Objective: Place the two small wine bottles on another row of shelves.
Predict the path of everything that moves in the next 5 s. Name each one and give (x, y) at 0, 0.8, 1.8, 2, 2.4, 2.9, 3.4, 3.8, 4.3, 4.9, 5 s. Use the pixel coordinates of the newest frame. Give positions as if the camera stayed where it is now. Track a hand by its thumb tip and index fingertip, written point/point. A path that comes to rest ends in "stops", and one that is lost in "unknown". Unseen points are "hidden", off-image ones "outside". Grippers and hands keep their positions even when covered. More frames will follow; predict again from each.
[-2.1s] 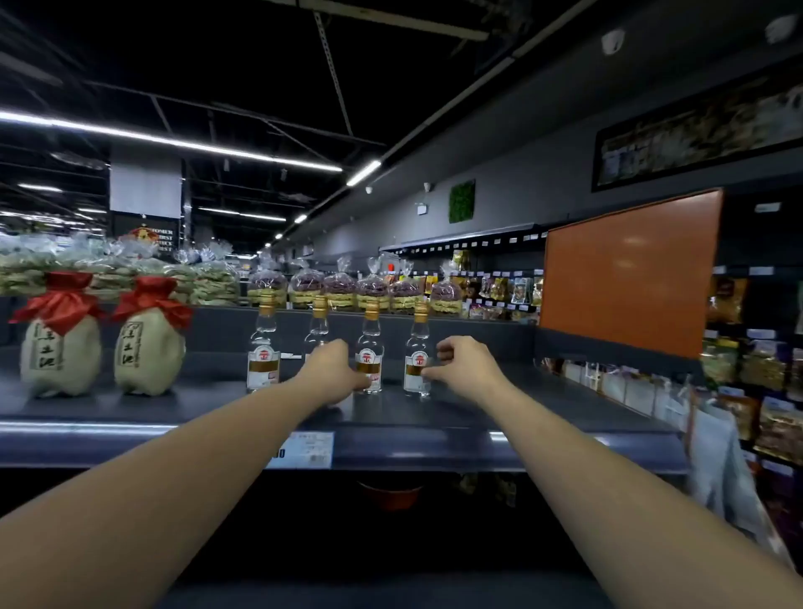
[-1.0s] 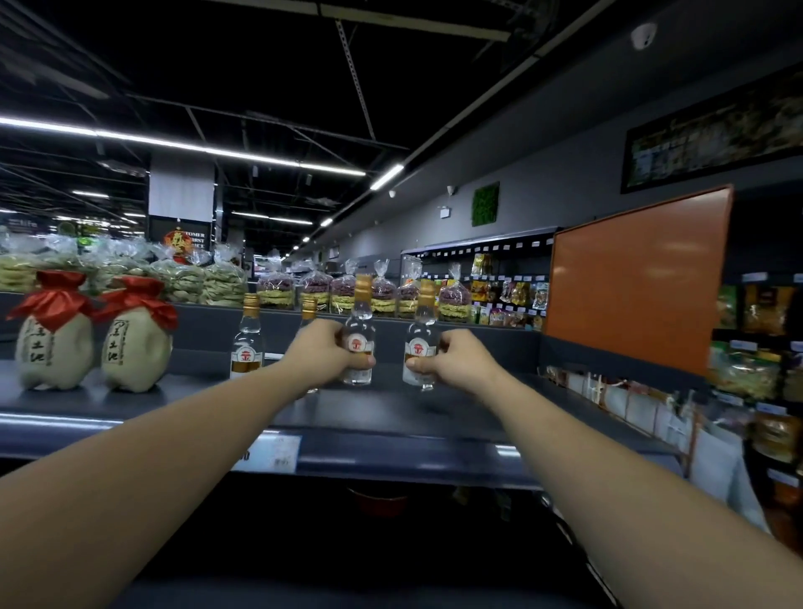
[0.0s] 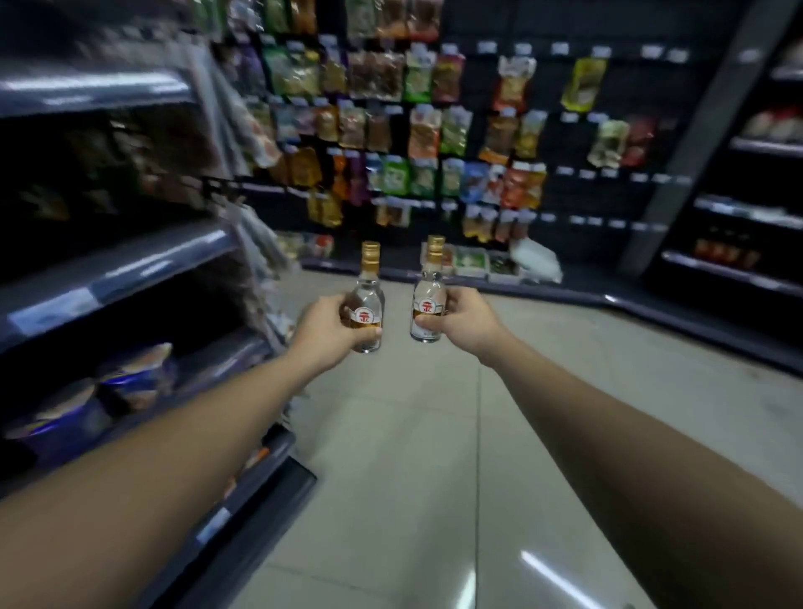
small clear gold-capped bottle: (366, 301) (660, 316) (738, 216) (753, 201) (766, 182) outside outside outside outside stops
small clear gold-capped bottle: (430, 294) (712, 338) (769, 223) (781, 208) (792, 188) outside outside outside outside stops
left hand: (384, 338)/(366, 314) (662, 342)/(646, 326) (740, 233)/(727, 226) (754, 217)/(742, 212) (766, 197)/(758, 192) (802, 175)/(796, 170) outside outside outside stops
right hand: (415, 325)/(423, 310) (696, 358)/(699, 350) (754, 235)/(760, 231) (766, 220)/(771, 217) (779, 198)/(784, 196) outside outside outside outside stops

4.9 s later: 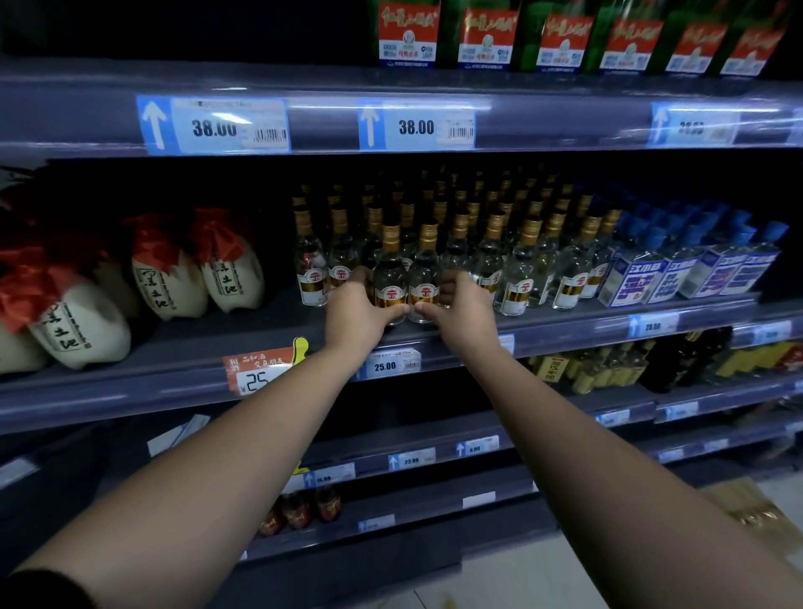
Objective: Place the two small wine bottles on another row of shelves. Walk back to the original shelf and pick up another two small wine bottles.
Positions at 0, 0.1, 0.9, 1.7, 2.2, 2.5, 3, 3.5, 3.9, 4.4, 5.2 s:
small clear gold-capped bottle: (390, 278) (389, 276) (394, 296) hidden hidden hidden hidden hidden hidden hidden hidden
left hand: (412, 305)/(376, 278) (411, 305)/(375, 279) (327, 428)/(300, 379) unknown
right hand: (417, 306)/(443, 278) (415, 306)/(442, 280) (373, 441)/(397, 391) unknown

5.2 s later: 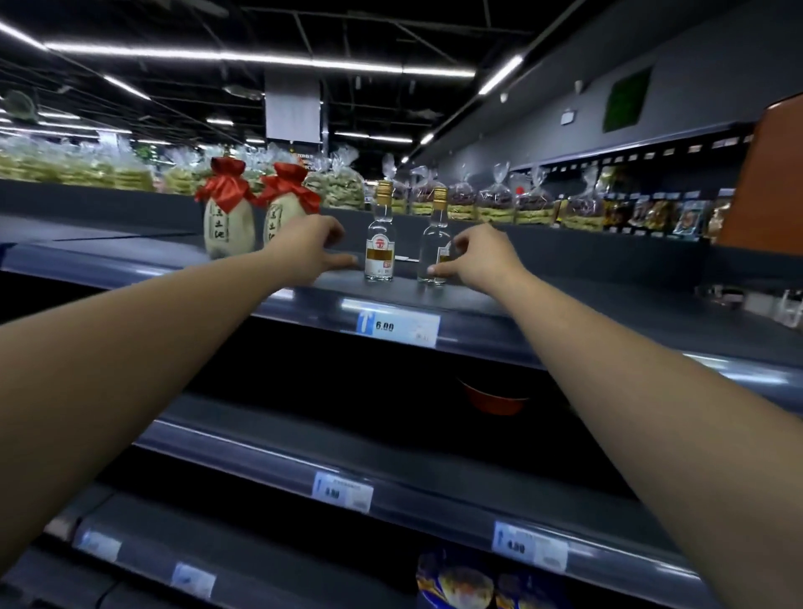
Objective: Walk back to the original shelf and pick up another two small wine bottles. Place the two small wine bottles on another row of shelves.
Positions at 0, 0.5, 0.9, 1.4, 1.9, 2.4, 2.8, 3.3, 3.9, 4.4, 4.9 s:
small clear gold-capped bottle: (380, 236) (380, 235) (379, 236) (376, 235) (374, 186) (371, 369) outside hidden hidden hidden hidden
small clear gold-capped bottle: (435, 240) (435, 241) (430, 240) (429, 241) (458, 195) (488, 391) hidden hidden hidden hidden hidden
left hand: (358, 261)/(338, 234) (379, 269)/(363, 263) (386, 270)/(371, 267) (379, 274)/(371, 267) (386, 237)/(372, 231) (379, 465)/(376, 425) unknown
right hand: (425, 270)/(456, 254) (425, 279)/(450, 269) (417, 275)/(438, 269) (417, 273)/(436, 260) (430, 233)/(452, 230) (418, 481)/(475, 448) unknown

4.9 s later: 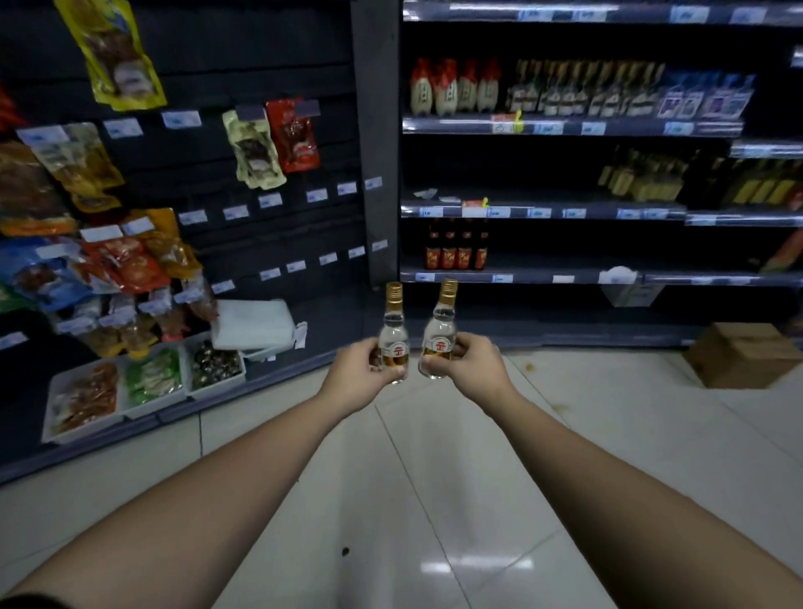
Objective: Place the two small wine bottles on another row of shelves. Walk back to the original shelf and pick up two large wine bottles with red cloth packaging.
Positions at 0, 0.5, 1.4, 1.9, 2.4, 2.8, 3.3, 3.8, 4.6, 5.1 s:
small clear gold-capped bottle: (393, 337) (451, 200) (523, 96) (526, 81) (523, 91) (523, 92) (525, 90) (530, 85) hidden hidden
small clear gold-capped bottle: (439, 334) (478, 198) (544, 96) (541, 85) (537, 93) (538, 91) (540, 88) (544, 84) hidden hidden
left hand: (408, 372)/(397, 350) (458, 224)/(450, 215) (527, 115)/(519, 110) (530, 98)/(522, 93) (527, 107)/(519, 105) (527, 107)/(519, 104) (529, 106)/(519, 102) (512, 109)/(502, 101) (365, 298)/(340, 299) outside
right hand: (423, 363)/(432, 347) (466, 221)/(472, 214) (534, 115)/(537, 110) (531, 100)/(538, 98) (527, 109)/(535, 106) (529, 106)/(540, 107) (531, 104)/(539, 106) (521, 116)/(529, 114) (389, 274)/(375, 258) outside/(135, 592)

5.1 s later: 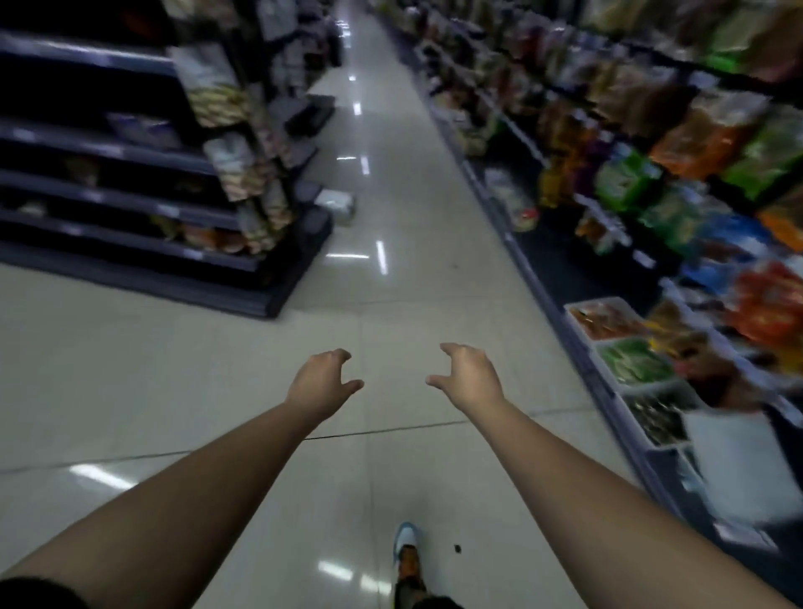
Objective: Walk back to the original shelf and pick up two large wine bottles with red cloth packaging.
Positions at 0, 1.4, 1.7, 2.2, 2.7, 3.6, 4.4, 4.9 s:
left hand: (362, 382)/(346, 357) outside outside outside outside outside outside outside
right hand: (426, 380)/(446, 347) (13, 213)/(30, 201) outside outside outside outside outside outside

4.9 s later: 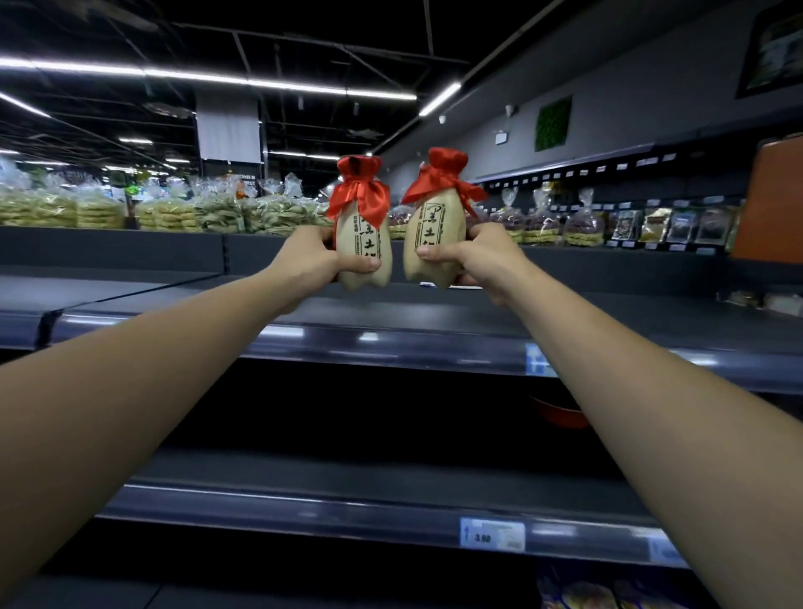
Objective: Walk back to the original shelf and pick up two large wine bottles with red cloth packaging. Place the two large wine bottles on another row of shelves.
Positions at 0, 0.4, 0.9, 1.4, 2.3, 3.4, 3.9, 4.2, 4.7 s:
cream wine bottle with red cloth top: (361, 224) (468, 282) outside hidden hidden hidden hidden hidden hidden
cream wine bottle with red cloth top: (438, 220) (604, 305) outside hidden hidden hidden hidden hidden hidden
left hand: (378, 268)/(366, 252) (484, 349)/(471, 319) outside unknown
right hand: (414, 258)/(432, 251) (569, 367)/(591, 346) outside unknown

